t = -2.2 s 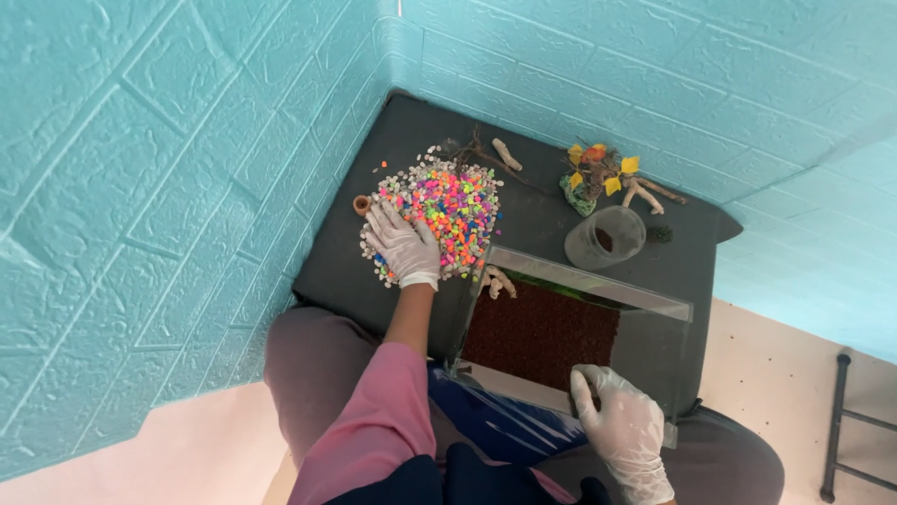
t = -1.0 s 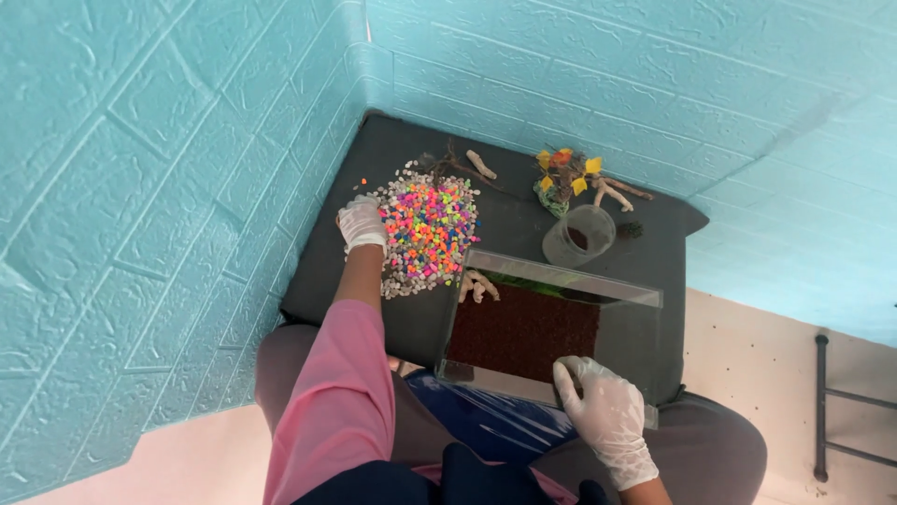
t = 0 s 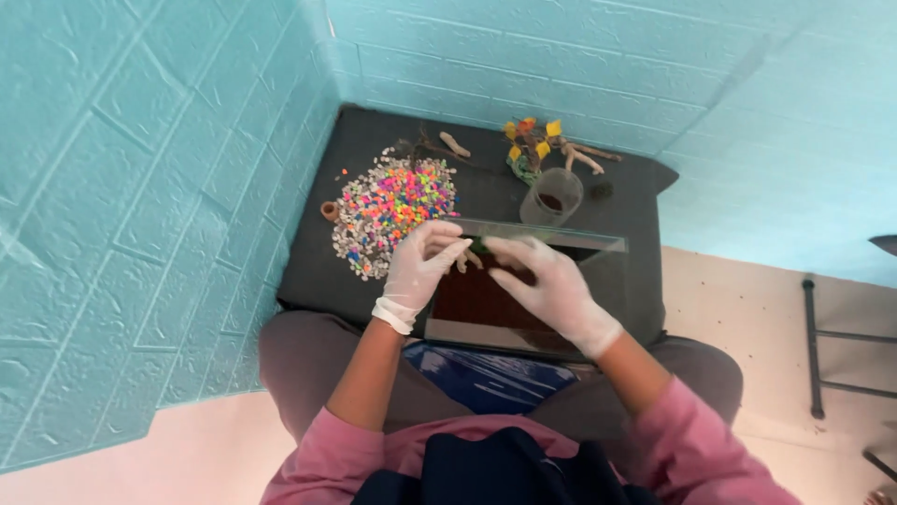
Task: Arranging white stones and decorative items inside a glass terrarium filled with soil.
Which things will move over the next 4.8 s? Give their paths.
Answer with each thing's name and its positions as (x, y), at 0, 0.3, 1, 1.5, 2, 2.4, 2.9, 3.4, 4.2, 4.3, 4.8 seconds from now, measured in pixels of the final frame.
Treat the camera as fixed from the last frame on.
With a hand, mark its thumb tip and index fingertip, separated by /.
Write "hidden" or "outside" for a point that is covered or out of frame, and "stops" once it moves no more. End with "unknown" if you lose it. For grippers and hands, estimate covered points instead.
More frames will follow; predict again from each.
small white stone: (467, 243) (471, 253) (448, 282) (449, 280) (451, 279) (451, 254) stops
left hand: (464, 245)/(459, 229) (470, 262)/(464, 237) (381, 258)/(349, 242) (384, 256)/(355, 242) (384, 256)/(356, 241) (387, 255)/(356, 238) (389, 254)/(360, 238) stops
right hand: (496, 276)/(488, 246) (475, 267)/(473, 256) (450, 282)/(450, 287) (450, 278)/(450, 282) (450, 279)/(453, 282) (478, 291)/(476, 290) (422, 212)/(423, 208) (446, 138)/(451, 147) (594, 163)/(598, 155) (593, 161)/(598, 154) (600, 158)/(599, 156)

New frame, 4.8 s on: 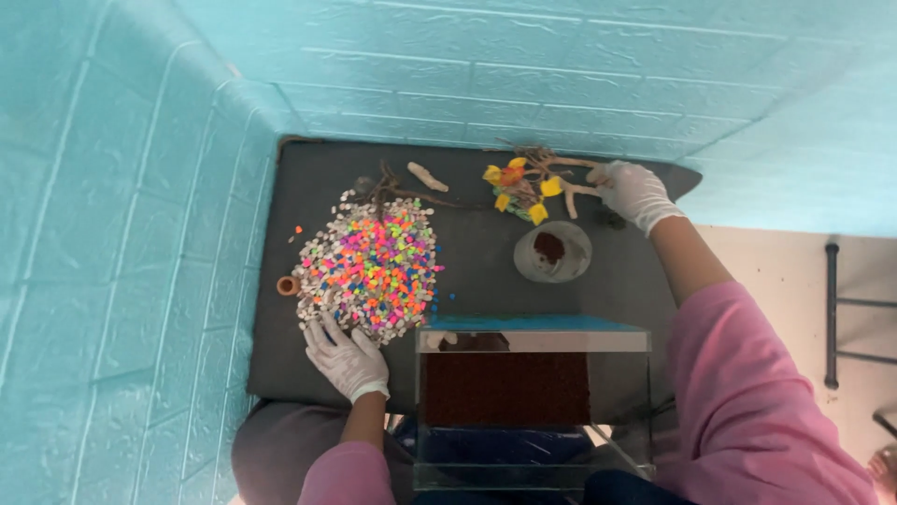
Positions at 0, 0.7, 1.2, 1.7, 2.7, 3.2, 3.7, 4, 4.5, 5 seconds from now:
small brown root twig: hidden hidden hidden hidden (434, 305) (532, 410) (479, 420) (472, 412) (435, 369) (431, 366)
left hand: (359, 331)/(325, 313) (362, 333)/(326, 317) (363, 332)/(327, 318) (365, 333)/(327, 320) (354, 324)/(313, 317) (378, 373)/(362, 359) (460, 419)/(463, 412) (381, 384)/(378, 373) (348, 338)/(307, 334) (350, 338)/(312, 331)
right hand: (598, 188)/(596, 182) (562, 177)/(561, 158) (574, 170)/(569, 162) (394, 202)/(395, 191) (421, 325)/(406, 311) (540, 420)/(527, 407) (499, 444)/(483, 407) (461, 442)/(452, 412) (434, 378)/(446, 370) (425, 367)/(442, 367)

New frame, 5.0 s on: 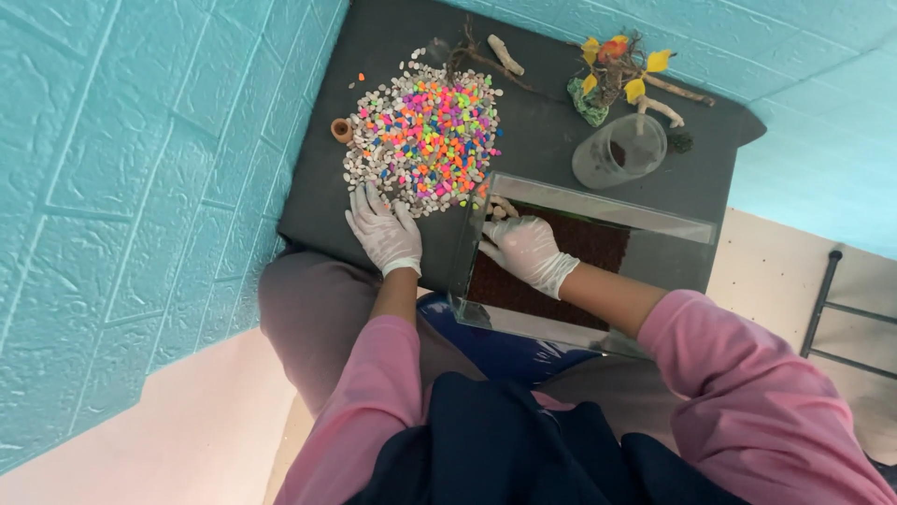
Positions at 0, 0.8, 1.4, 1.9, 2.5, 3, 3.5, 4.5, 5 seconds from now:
right hand: (482, 240)/(501, 241) (481, 253)/(489, 241) (489, 243)/(489, 229) (483, 244)/(489, 232) (480, 250)/(486, 238) (478, 243)/(487, 236) (479, 242)/(485, 232) (490, 239)/(498, 228) (490, 245)/(495, 237)

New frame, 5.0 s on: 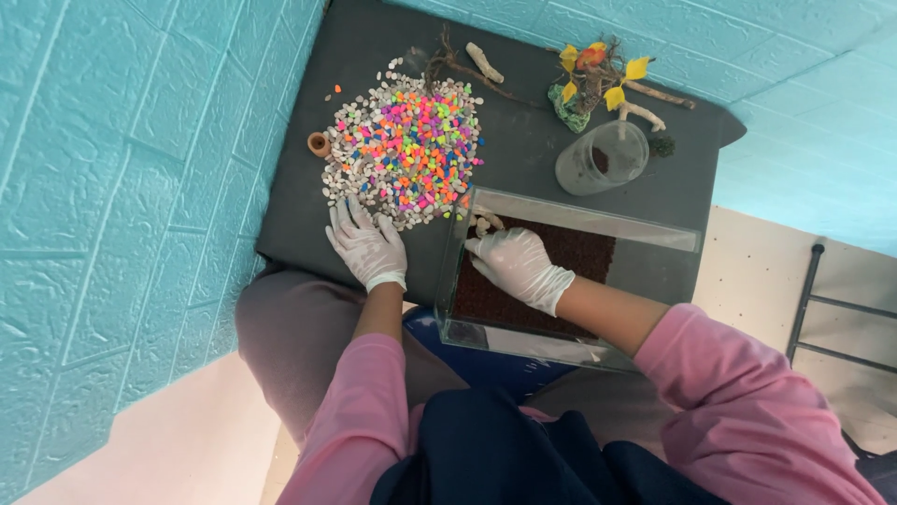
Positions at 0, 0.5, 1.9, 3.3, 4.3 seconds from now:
right hand: (478, 261)/(483, 253) (475, 252)/(484, 254) (529, 267)/(528, 273) (516, 257)/(524, 248) (511, 264)/(516, 253)

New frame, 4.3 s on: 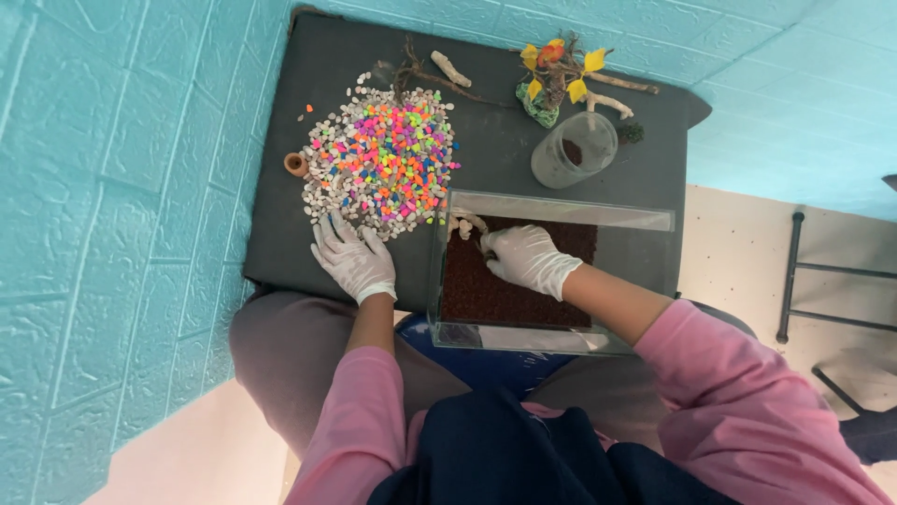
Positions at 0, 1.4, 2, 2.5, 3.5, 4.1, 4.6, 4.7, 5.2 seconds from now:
small brown root twig: (482, 248) (481, 257) (483, 257) (470, 258) (523, 133) (464, 139) stops
right hand: (491, 265)/(496, 254) (489, 270)/(490, 259) (498, 274)/(494, 262) (471, 271)/(470, 265) (532, 155)/(522, 136) (507, 282)/(503, 297) (489, 289)/(492, 296) (513, 296)/(512, 300) (579, 266)/(583, 261)

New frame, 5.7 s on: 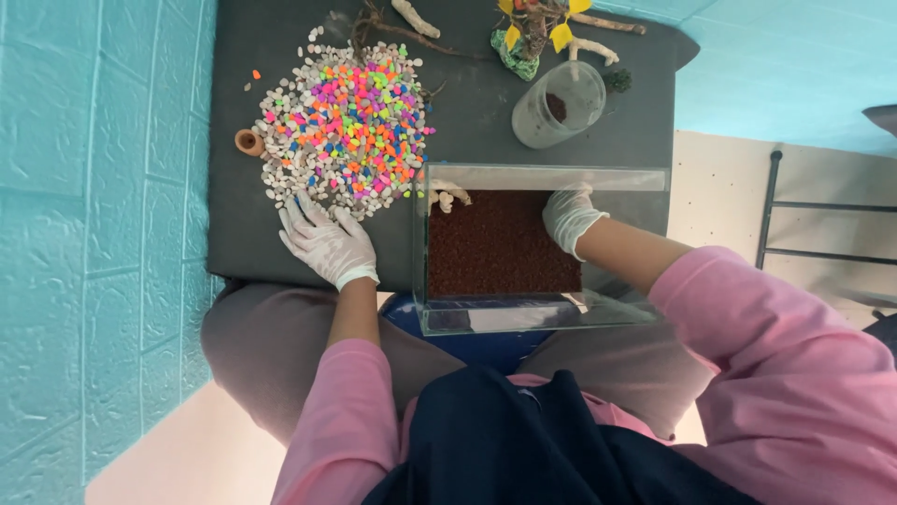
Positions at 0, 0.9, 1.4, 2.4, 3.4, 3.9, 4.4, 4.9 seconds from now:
left hand: (341, 206)/(296, 190) (339, 209)/(298, 190) (340, 209)/(297, 191) (343, 204)/(300, 186) (484, 206)/(521, 196) (567, 220)/(559, 233) (562, 170)/(562, 178) (588, 274)/(562, 271)
right hand: (563, 213)/(568, 207) (454, 245)/(464, 244) (427, 257)/(443, 258) (561, 269)/(567, 261) (759, 180)/(744, 215) (761, 173)/(754, 186) (726, 155)/(713, 162) (620, 133)/(626, 116)

